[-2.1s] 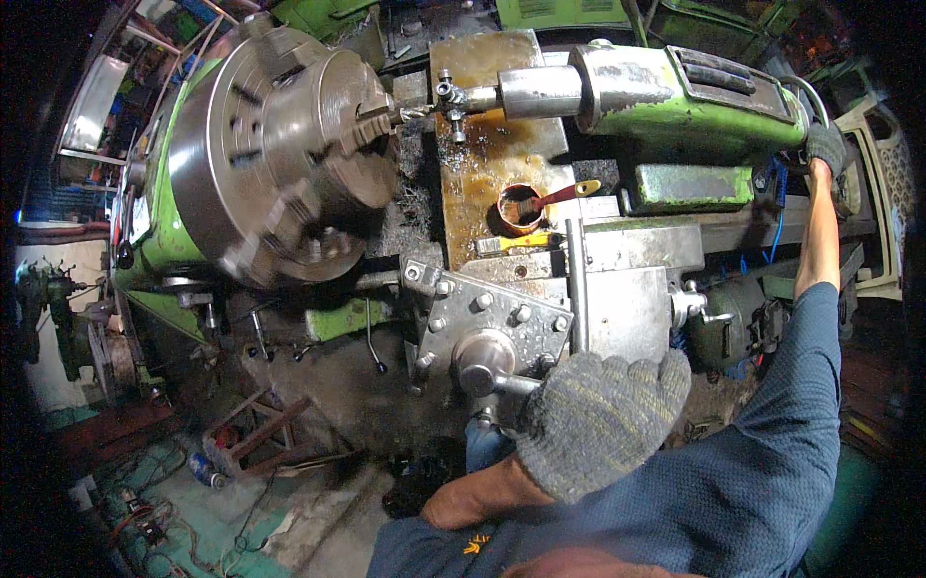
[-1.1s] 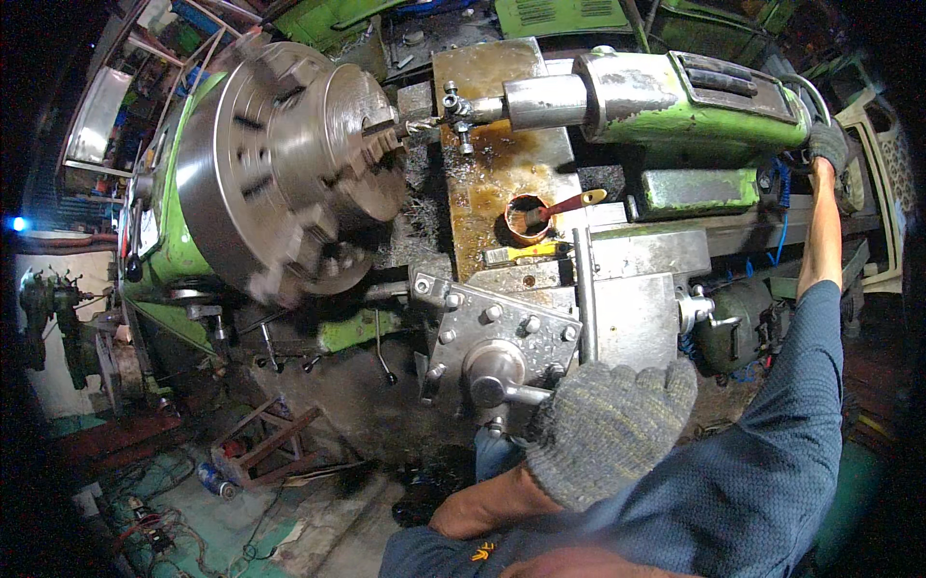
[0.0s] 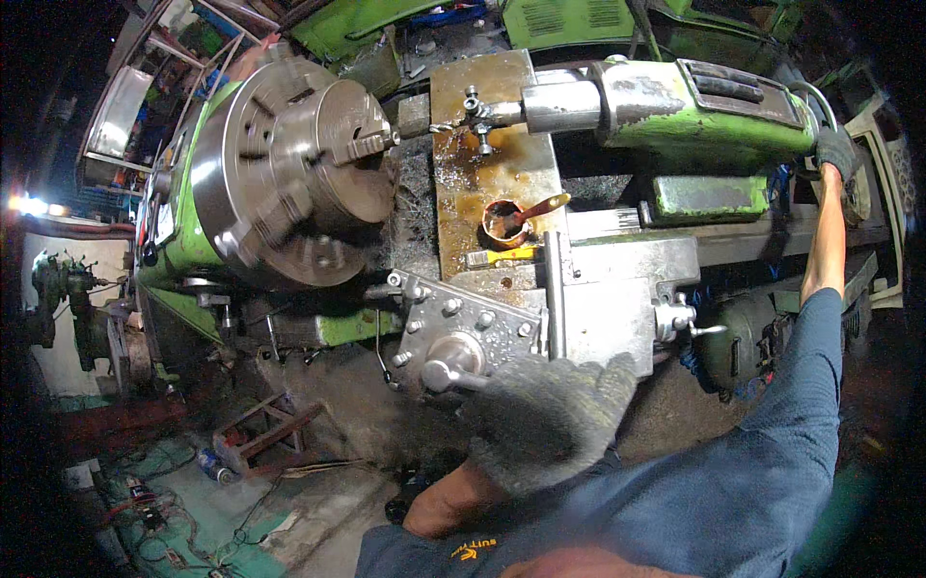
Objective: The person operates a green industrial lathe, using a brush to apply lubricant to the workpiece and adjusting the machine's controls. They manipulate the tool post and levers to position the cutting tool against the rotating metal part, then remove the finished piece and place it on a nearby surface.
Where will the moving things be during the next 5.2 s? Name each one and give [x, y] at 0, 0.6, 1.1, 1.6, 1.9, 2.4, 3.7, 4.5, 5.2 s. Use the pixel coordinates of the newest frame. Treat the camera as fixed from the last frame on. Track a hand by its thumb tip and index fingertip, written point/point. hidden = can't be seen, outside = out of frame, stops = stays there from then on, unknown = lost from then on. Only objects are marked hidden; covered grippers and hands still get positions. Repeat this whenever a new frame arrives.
blue air blow gun: [781, 184] [781, 184] [781, 199] [832, 267] [687, 191] [578, 146] [490, 116] [494, 121] [570, 128]
green lathe tailstock: [697, 114] [726, 117] stops
left hand: [599, 406]/[615, 366] [586, 371]/[594, 343] [576, 347]/[575, 329] [584, 327]/[575, 307] [589, 306]/[578, 308] [580, 307]/[574, 303] [567, 320]/[565, 301] [573, 319]/[571, 309] [578, 320]/[568, 308]
right hand: [827, 125]/[833, 128] [824, 148]/[821, 134] [788, 161]/[774, 150] [785, 269]/[794, 238] [664, 198]/[660, 161] [593, 157]/[583, 136] [502, 149]/[523, 150] [504, 156]/[528, 157] [589, 166]/[594, 152]

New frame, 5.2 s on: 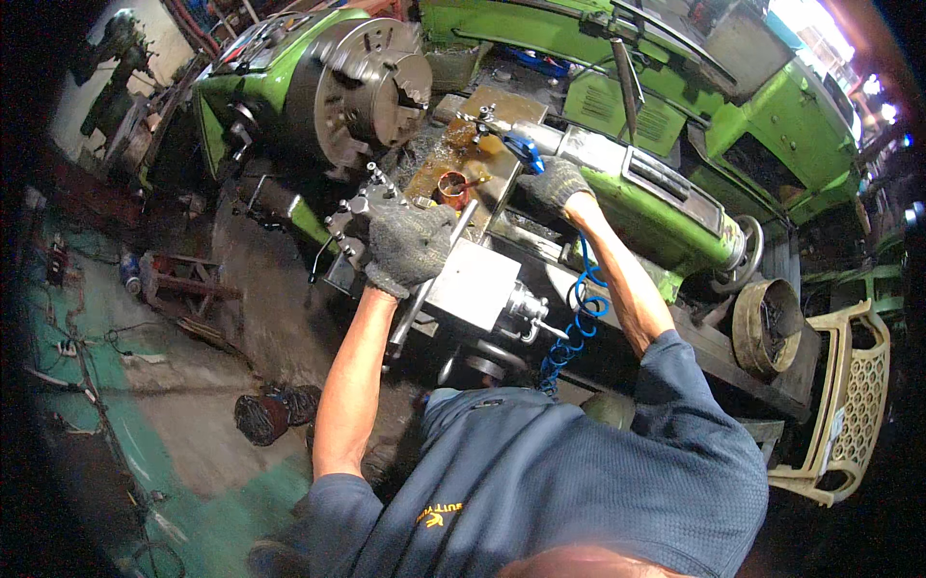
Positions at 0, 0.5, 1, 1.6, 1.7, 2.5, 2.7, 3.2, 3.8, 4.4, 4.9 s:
blue air blow gun: [524, 150] [658, 275] [726, 313] [708, 304] [701, 302] stops
bent control lever with black knob: [320, 257] [320, 257] [320, 257] [320, 257] [320, 257] [319, 242] [319, 236] [316, 248] stops
round steel lathe chuck: [359, 95] [359, 95] [359, 95] [359, 95] [359, 95] [359, 95] [359, 95] [359, 95] [359, 95] [371, 86] [321, 63]
left hand: [453, 231]/[451, 221] [450, 226]/[453, 216] [425, 233]/[440, 222] [301, 276]/[293, 262] [303, 289]/[297, 278] [323, 270]/[320, 273] [319, 262]/[314, 262] [307, 315]/[305, 318] [249, 75]/[252, 65] [222, 110]/[223, 95] [276, 183]/[280, 168]
right hand: [523, 178]/[535, 177] [632, 286]/[642, 278] [712, 304]/[712, 313] [691, 334]/[704, 342] [684, 344]/[701, 347] [499, 338]/[523, 305] [506, 329]/[527, 305] [498, 315]/[522, 294] [411, 118]/[446, 93] [380, 41]/[400, 31] [315, 74]/[320, 68]

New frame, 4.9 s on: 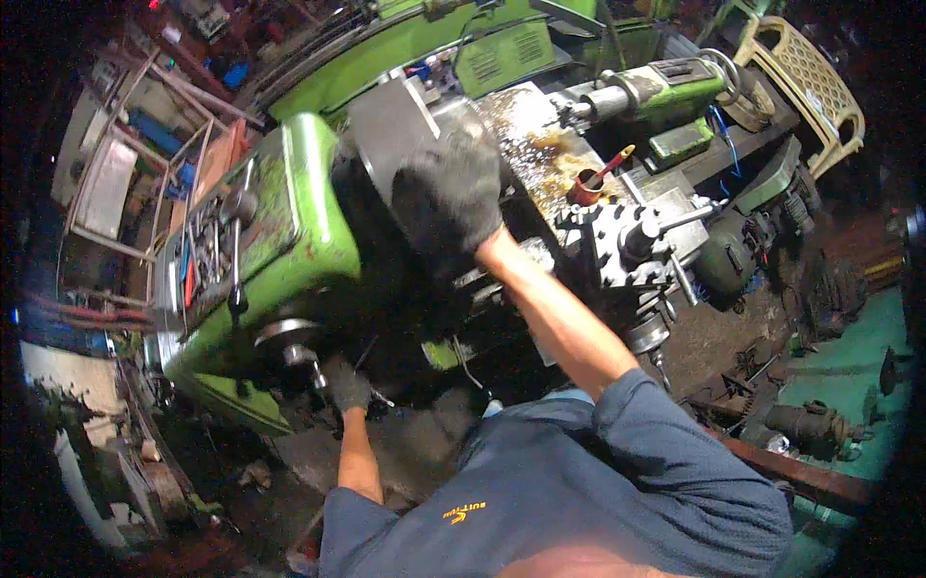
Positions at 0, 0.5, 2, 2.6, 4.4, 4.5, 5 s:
T-handle chuck key: [354, 368] [339, 372] [453, 199] [441, 112] [439, 66] [411, 82] [452, 104]
steel extension pipe: [663, 243] [663, 243] [695, 269] [633, 236] [604, 75] [567, 64] [653, 93]
round steel lathe chuck: [420, 159] [423, 177] [443, 176] stops
left hand: [357, 373]/[342, 358] [356, 376]/[351, 381] [464, 191]/[473, 184] [451, 122]/[451, 104] [452, 74]/[443, 67] [447, 85]/[433, 76] [471, 133]/[476, 97]
right hand: [413, 182]/[417, 168] [471, 289]/[459, 274] [693, 307]/[690, 318] [663, 294]/[674, 297] [653, 93]/[655, 89] [623, 70]/[623, 68] [682, 121]/[691, 123]

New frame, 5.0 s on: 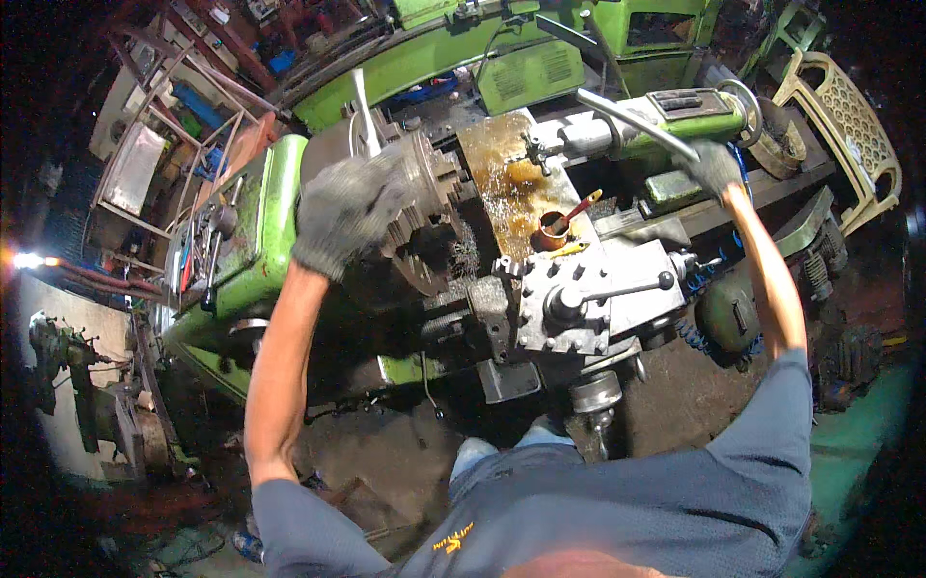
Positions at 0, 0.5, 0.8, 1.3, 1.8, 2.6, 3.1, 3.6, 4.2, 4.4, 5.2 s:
T-handle chuck key: [370, 152] [343, 108] [346, 126] [359, 140] [362, 138] [361, 124] [322, 119] [301, 144] [301, 158] [300, 159] [309, 152]
steel extension pipe: [644, 126] [623, 284] [616, 277] [623, 287] stops
short dark metal tube: hidden hidden hidden hidden [448, 171] [761, 261] [753, 303] [767, 173] [695, 99] [680, 102] [680, 102]
short dark metal tube: hidden hidden hidden hidden hidden hidden hidden hidden [660, 90] [680, 91] [683, 114]
left hand: [389, 180]/[396, 143] [359, 115]/[386, 80] [368, 113]/[378, 88] [376, 116]/[389, 102] [372, 119]/[380, 109] [364, 109]/[374, 94] [323, 121]/[322, 89] [325, 136]/[317, 115] [307, 148]/[301, 132] [305, 155]/[300, 138] [321, 139]/[325, 132]
right hand: [677, 159]/[690, 162] [632, 326]/[641, 339] [632, 316]/[643, 327] [570, 179]/[573, 164] [473, 177]/[472, 169] [742, 271]/[742, 271] [746, 300]/[742, 294] [742, 170]/[741, 172] [681, 97]/[687, 94] [681, 92]/[688, 92] [676, 116]/[683, 104]

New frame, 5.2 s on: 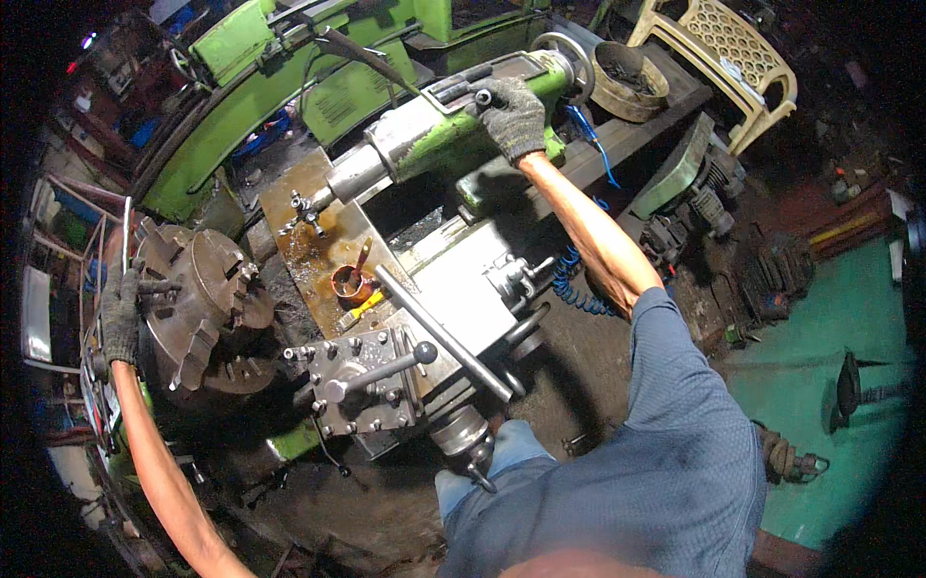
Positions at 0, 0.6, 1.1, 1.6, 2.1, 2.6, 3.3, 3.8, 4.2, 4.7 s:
T-handle chuck key: [129, 283] [145, 243] [153, 244] [151, 266] [151, 270] [147, 270] [146, 271] [154, 251] [127, 268] [146, 248]
short dark metal tube: [485, 98] [543, 325] [464, 424] [278, 235] [284, 237] [273, 234] stops
left hand: [132, 270]/[137, 256] [148, 235]/[145, 203] [158, 238]/[157, 227] [150, 242]/[147, 217] [151, 252]/[143, 225] [150, 254]/[148, 227] [149, 259]/[145, 231] [160, 194]/[162, 178] [125, 305]/[131, 288] [175, 178]/[174, 169]
right hand: [474, 104]/[479, 88] [574, 322]/[536, 313] [496, 413]/[458, 404] [280, 251]/[275, 238] [289, 239]/[287, 233] [284, 253]/[275, 244] stops

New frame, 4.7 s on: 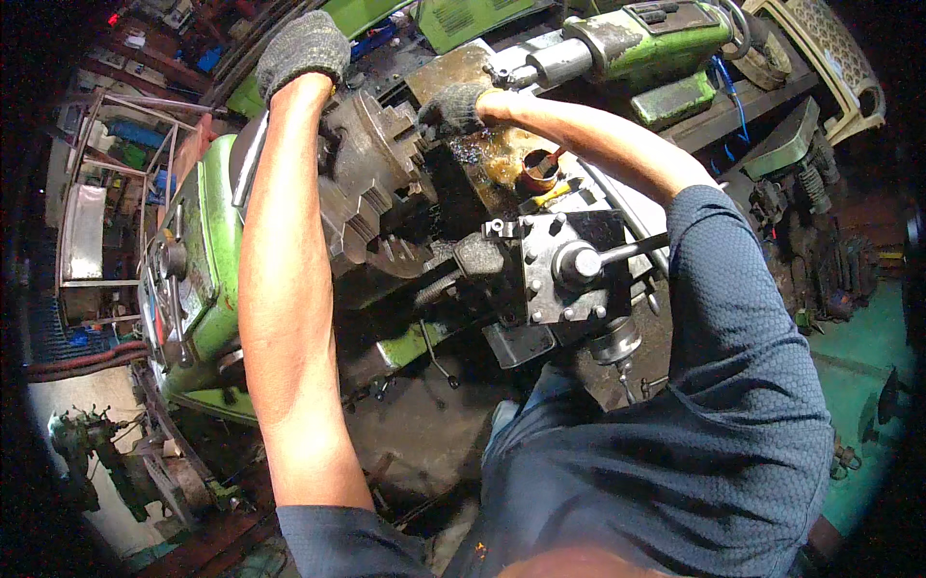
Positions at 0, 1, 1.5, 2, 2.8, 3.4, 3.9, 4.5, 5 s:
T-handle chuck key: [272, 113] [305, 98] [307, 102] [298, 103] [284, 120] [297, 107] [300, 96] [319, 111] [323, 124]
steel extension pipe: [629, 217] [629, 217] [639, 221] [616, 247] [616, 247] [616, 247] [616, 247] [720, 273] [533, 214]
left hand: [332, 31]/[323, 28] [370, 76]/[349, 66] [329, 95]/[316, 90] [308, 116]/[306, 93] [292, 99]/[280, 108] [311, 101]/[301, 97] [395, 56]/[380, 45] [344, 114]/[336, 103] [348, 128]/[339, 117]
right hand: [435, 138]/[420, 128] [649, 196]/[663, 187] [652, 250]/[670, 256] [601, 103]/[609, 94] [415, 140]/[420, 130] [432, 135]/[429, 135] [656, 183]/[663, 181] [728, 307]/[731, 316] [670, 222]/[700, 225]

